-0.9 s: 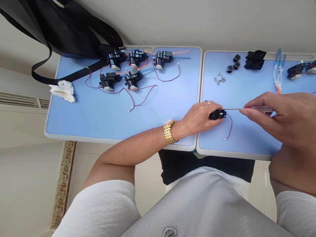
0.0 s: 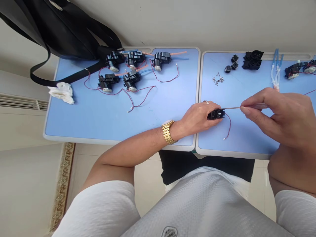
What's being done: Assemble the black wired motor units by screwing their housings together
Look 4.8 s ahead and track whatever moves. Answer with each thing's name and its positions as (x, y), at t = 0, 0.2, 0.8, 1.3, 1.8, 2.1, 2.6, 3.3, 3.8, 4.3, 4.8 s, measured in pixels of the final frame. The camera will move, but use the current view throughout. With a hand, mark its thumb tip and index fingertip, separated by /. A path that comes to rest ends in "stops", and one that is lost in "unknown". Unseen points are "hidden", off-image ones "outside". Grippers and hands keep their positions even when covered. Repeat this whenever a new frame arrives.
right hand: (246, 106)/(245, 109) (243, 104)/(249, 109) (239, 108)/(247, 109) (239, 106)/(248, 109) (241, 107)/(245, 108) (240, 109)/(240, 103) (241, 105)/(243, 103) (244, 107)/(241, 107) (242, 108)/(241, 104) (241, 109)/(241, 100) (241, 106)/(245, 103)

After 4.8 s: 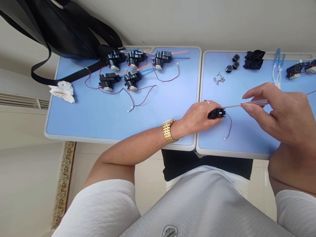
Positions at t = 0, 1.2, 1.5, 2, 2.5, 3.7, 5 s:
clear-handled screwdriver: (244, 105) (244, 105) (244, 106) (243, 104) (244, 104) (255, 77) (249, 76)
left hand: (220, 118)/(221, 110) (220, 118)/(221, 110) (220, 118)/(221, 110) (220, 118)/(221, 110) (220, 118)/(221, 110) (229, 119)/(230, 104) (230, 125)/(224, 119)
right hand: (242, 106)/(246, 102) (241, 105)/(243, 101) (242, 105)/(244, 108) (243, 104)/(242, 102) (240, 105)/(243, 101) (259, 78)/(254, 75) (248, 79)/(244, 74)

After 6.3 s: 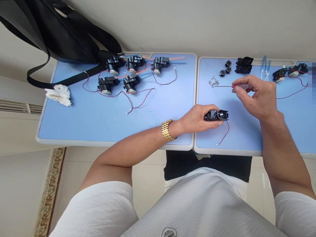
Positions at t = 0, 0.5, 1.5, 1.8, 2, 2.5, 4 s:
black wired motor unit: (217, 115) (217, 116) (214, 110) (215, 111) (215, 111) (216, 114) (214, 108)
clear-handled screwdriver: (234, 86) (232, 87) (243, 84) (244, 89) (245, 89) (246, 92) (255, 92)
left hand: (223, 124)/(219, 119) (223, 124)/(219, 119) (218, 116)/(219, 107) (221, 118)/(221, 106) (220, 117)/(222, 106) (219, 119)/(223, 109) (219, 115)/(219, 106)
right hand: (238, 88)/(232, 87) (235, 89)/(230, 87) (246, 81)/(243, 83) (246, 84)/(244, 88) (245, 85)/(243, 89) (247, 87)/(245, 91) (259, 91)/(255, 86)

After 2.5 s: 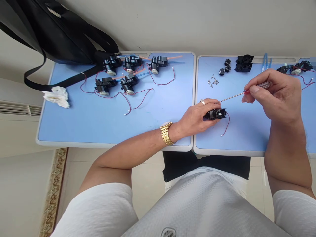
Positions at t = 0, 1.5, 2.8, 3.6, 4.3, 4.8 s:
black wired motor unit: (215, 115) (213, 109) stops
clear-handled screwdriver: (245, 92) (256, 92) (244, 108) (243, 105) stops
left hand: (219, 120)/(223, 109) (219, 115)/(219, 107) (218, 113)/(215, 105) stops
right hand: (247, 87)/(245, 91) (259, 91)/(255, 86) (246, 106)/(237, 112) (243, 105)/(241, 108) (242, 105)/(244, 109) (242, 107)/(240, 106)

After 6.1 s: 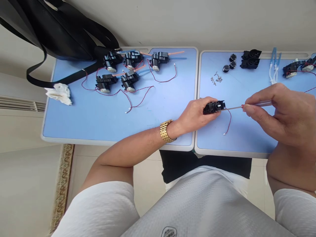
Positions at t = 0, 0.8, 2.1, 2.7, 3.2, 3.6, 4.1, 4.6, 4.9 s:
right hand: (245, 104)/(248, 108) (242, 104)/(253, 108) (246, 106)/(246, 111) (245, 106)/(245, 108) (246, 107)/(244, 105) (240, 105)/(255, 108) (244, 104)/(248, 109) (246, 104)/(244, 104) (240, 106)/(252, 109)

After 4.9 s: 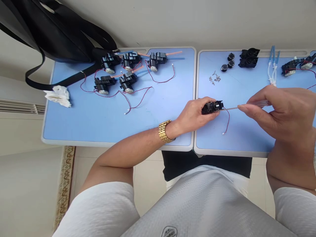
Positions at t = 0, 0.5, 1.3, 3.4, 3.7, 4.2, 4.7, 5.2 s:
black wired motor unit: (213, 107) (213, 107) (213, 107) (213, 105) (213, 103) (218, 112) stops
clear-handled screwdriver: (243, 107) (243, 106) (244, 107) (266, 97) (268, 95) (248, 81) (235, 85) (233, 86)
left hand: (218, 113)/(217, 106) (219, 113)/(217, 105) (218, 113)/(217, 106) (223, 116)/(218, 107) (225, 116)/(217, 107) (226, 122)/(225, 112) stops
right hand: (238, 105)/(250, 108) (242, 105)/(244, 108) (241, 107)/(247, 110) (266, 88)/(258, 98) (269, 88)/(263, 91) (253, 84)/(247, 81) (237, 87)/(233, 85) (235, 88)/(231, 86)

